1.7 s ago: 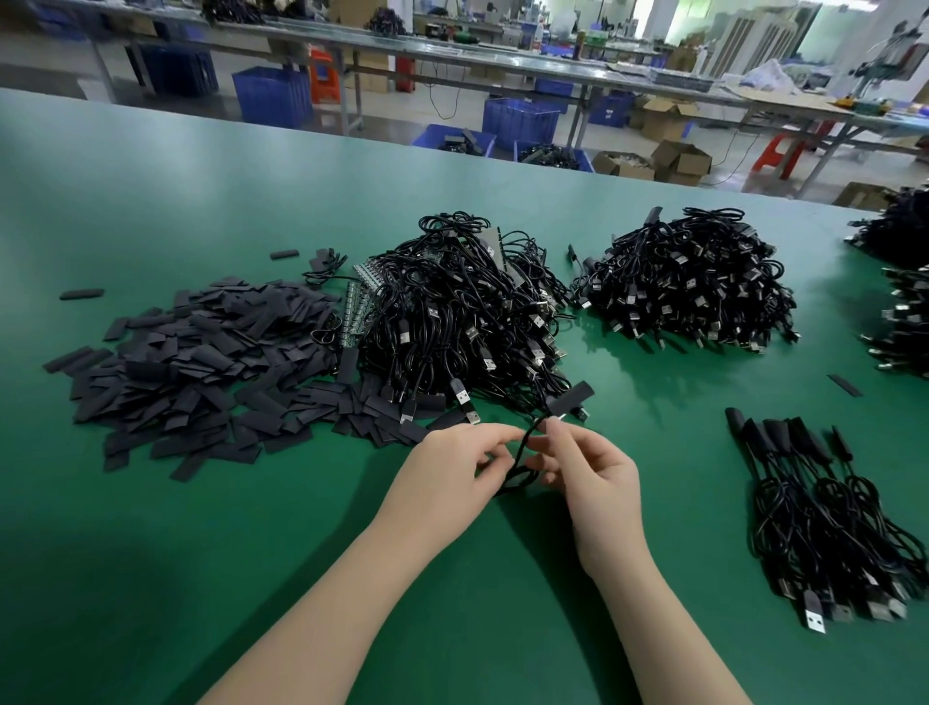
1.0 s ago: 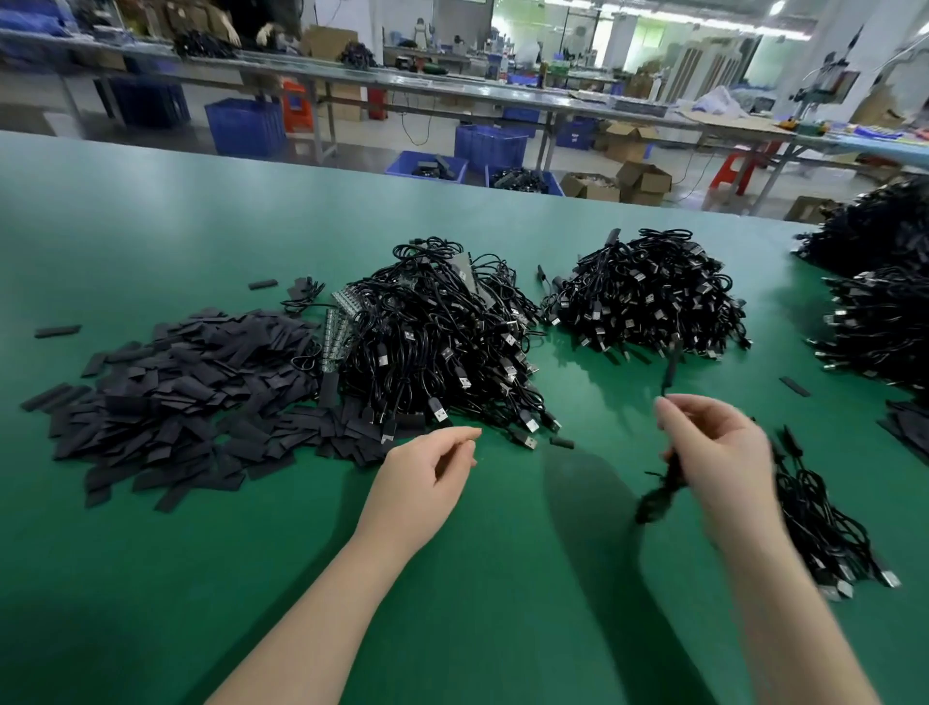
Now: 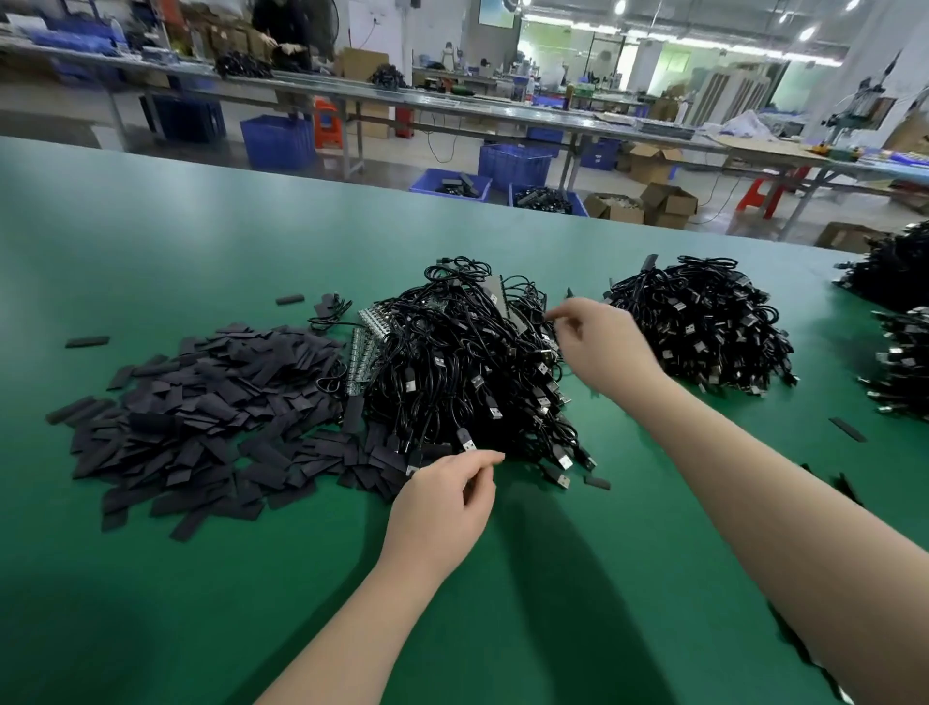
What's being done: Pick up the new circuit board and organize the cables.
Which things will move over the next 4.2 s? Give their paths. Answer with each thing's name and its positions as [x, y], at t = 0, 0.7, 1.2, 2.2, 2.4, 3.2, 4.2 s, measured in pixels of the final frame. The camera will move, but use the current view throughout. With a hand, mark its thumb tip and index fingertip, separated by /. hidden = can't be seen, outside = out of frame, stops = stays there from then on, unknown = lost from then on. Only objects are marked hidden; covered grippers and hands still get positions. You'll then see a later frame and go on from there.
circuit board strip with black USB cables: [496, 295] [494, 291] [490, 286] [537, 167] [564, 155] [624, 269] [663, 325]
left hand: [487, 470]/[507, 452] [487, 469]/[504, 456] [489, 470]/[506, 456] [492, 468]/[504, 453] [492, 469]/[504, 452] [489, 468]/[506, 456] [543, 358]/[551, 332]
right hand: [563, 322]/[543, 315] [519, 299]/[515, 280] [492, 294]/[498, 306] [574, 120]/[569, 128] [607, 95]/[609, 112] [635, 204]/[648, 222] [683, 296]/[678, 313]

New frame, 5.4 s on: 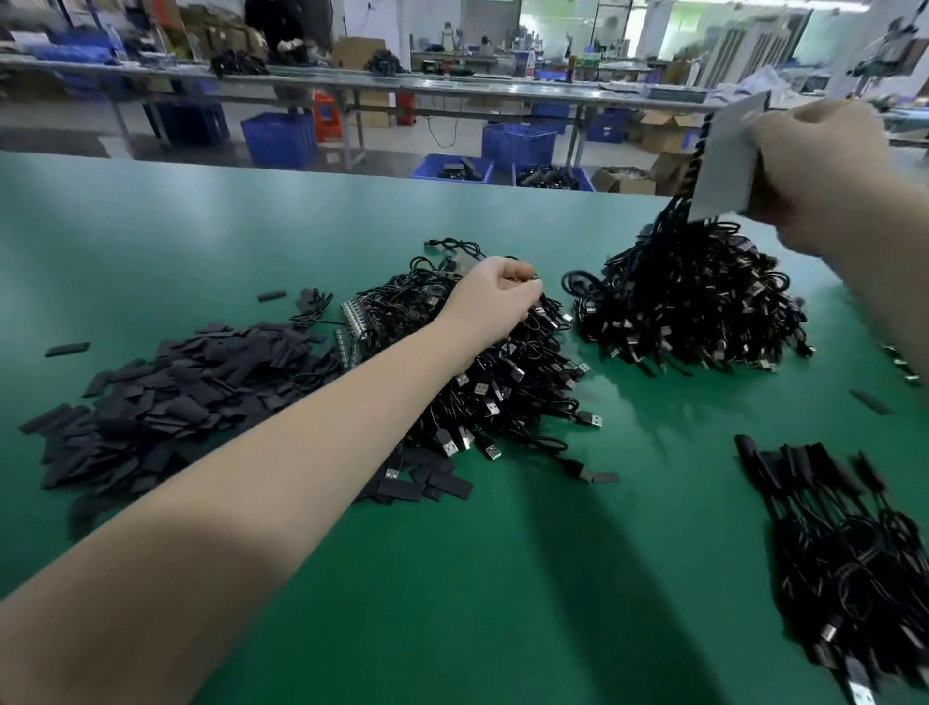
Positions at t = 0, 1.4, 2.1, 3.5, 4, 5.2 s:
circuit board strip with black USB cables: [708, 186] [477, 520] [496, 521] [453, 603] stops
black USB cable with small circuit board: hidden hidden hidden [644, 504] [541, 505] [466, 483]
flat black sleeve: hidden hidden hidden hidden [259, 356] [517, 476]
left hand: [538, 283]/[535, 277] [496, 468]/[488, 466] [525, 470]/[512, 464] [281, 397]/[279, 381] [254, 349]/[258, 355] [513, 477]/[520, 473]
right hand: [745, 115]/[753, 125] [542, 455]/[546, 463] [517, 470]/[530, 476] [750, 431]/[772, 432] [613, 475]/[602, 491] [506, 491]/[505, 467]

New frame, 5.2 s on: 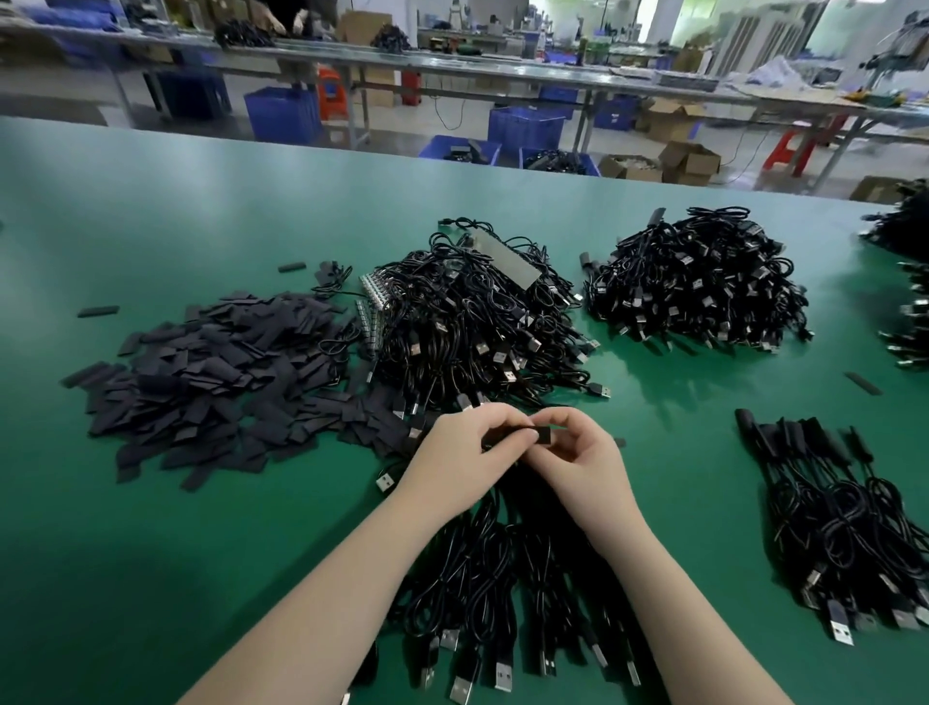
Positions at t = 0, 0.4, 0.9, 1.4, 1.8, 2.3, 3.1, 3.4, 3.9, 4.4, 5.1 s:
flat black sleeve: [534, 435] [531, 432] [540, 430] [539, 430] [543, 433] [564, 424] [550, 434] [552, 435] [549, 432] [556, 426] [555, 426]
left hand: [531, 435]/[537, 432] [517, 430]/[528, 432] [521, 444]/[525, 408] [517, 442]/[527, 407] [519, 445]/[525, 416] [525, 448]/[526, 423] [522, 443]/[525, 422] [524, 443]/[529, 423] [527, 450]/[534, 416] [520, 446]/[537, 395] [520, 445]/[525, 421]
right hand: [523, 449]/[523, 427] [515, 442]/[515, 423] [535, 432]/[537, 413] [524, 442]/[528, 414] [520, 442]/[525, 427] [542, 425]/[544, 416] [529, 440]/[532, 428] stops

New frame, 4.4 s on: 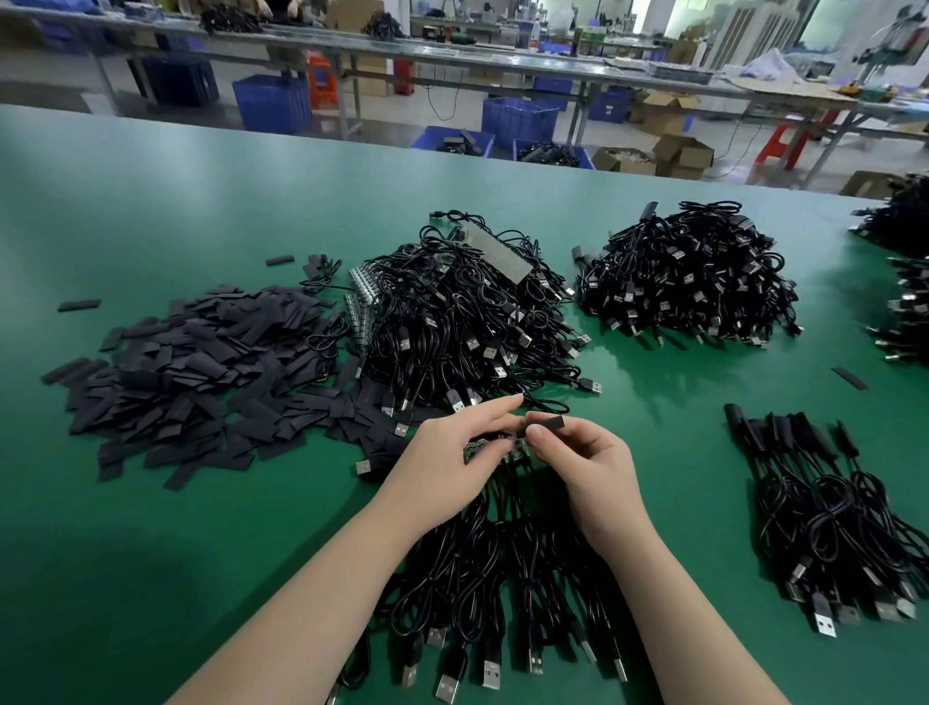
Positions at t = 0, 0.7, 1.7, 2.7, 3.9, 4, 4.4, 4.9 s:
black USB cable with small circuit board: [476, 445] [474, 443] [480, 447] [488, 446] [493, 430] [499, 428] [497, 435] [513, 426]
flat black sleeve: [546, 423] [545, 422] [548, 423] [533, 424] [519, 415] [525, 412] [562, 408] [588, 383]
left hand: [510, 443]/[527, 392] [510, 442]/[515, 418] [518, 437]/[531, 411] [515, 435]/[522, 416] [504, 433]/[505, 408] [509, 431]/[509, 406] [510, 438]/[512, 410] [517, 431]/[519, 407]
right hand: [529, 433]/[526, 425] [523, 431]/[524, 425] [520, 431]/[521, 447] [521, 422]/[525, 454] [530, 423]/[531, 393] [528, 423]/[539, 388] [538, 414]/[534, 443] [535, 411]/[529, 407]

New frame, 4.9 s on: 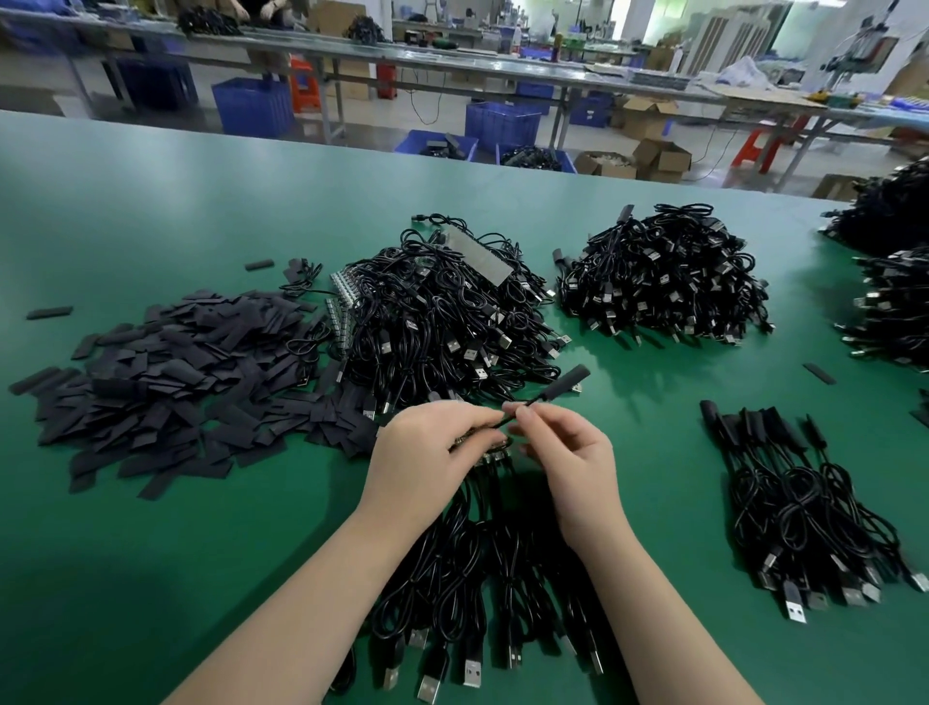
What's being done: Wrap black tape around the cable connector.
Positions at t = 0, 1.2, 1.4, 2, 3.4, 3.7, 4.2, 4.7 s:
circuit board strip with black USB cables: [476, 512] [481, 447] [488, 442] [492, 445] [456, 473] stops
black USB cable with small circuit board: hidden hidden hidden hidden [428, 425] [215, 335] [242, 343] [322, 454]
flat black sleeve: hidden hidden hidden hidden hidden hidden [328, 376] [496, 396]
left hand: [498, 431]/[500, 407] [493, 438]/[492, 401] [491, 425]/[488, 406] [488, 417]/[485, 418] [441, 386]/[454, 376] [192, 294]/[201, 272] [230, 300]/[215, 262] [466, 416]/[481, 385]
right hand: [515, 411]/[509, 407] [499, 429]/[501, 422] [500, 430]/[503, 426] [503, 432]/[507, 442] [444, 325]/[436, 307] [372, 362]/[362, 344] [348, 413]/[339, 416] [515, 394]/[504, 384]

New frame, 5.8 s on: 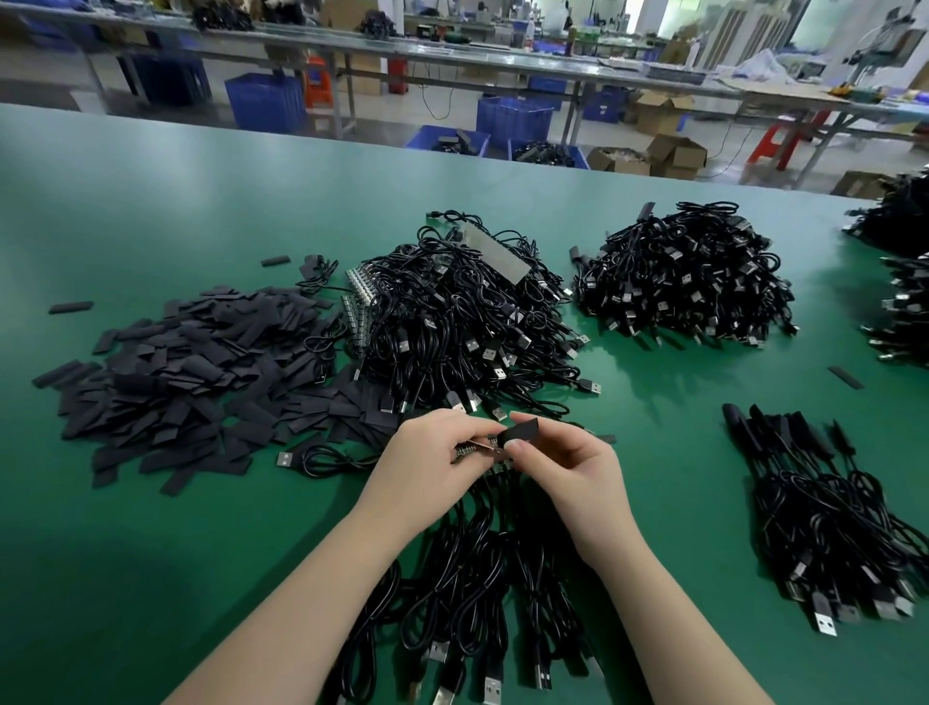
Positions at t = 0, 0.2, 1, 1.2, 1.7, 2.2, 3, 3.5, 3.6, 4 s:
flat black sleeve: [520, 432] [522, 435] [544, 425] [543, 424] [536, 431] stops
right hand: [505, 448]/[508, 423] [505, 445]/[510, 434] [527, 426]/[530, 427] [528, 425]/[530, 418] [519, 434]/[524, 426] [509, 444]/[513, 431] [514, 432]/[518, 422] [515, 430]/[518, 426] [511, 431]/[515, 427] [502, 440]/[502, 431]

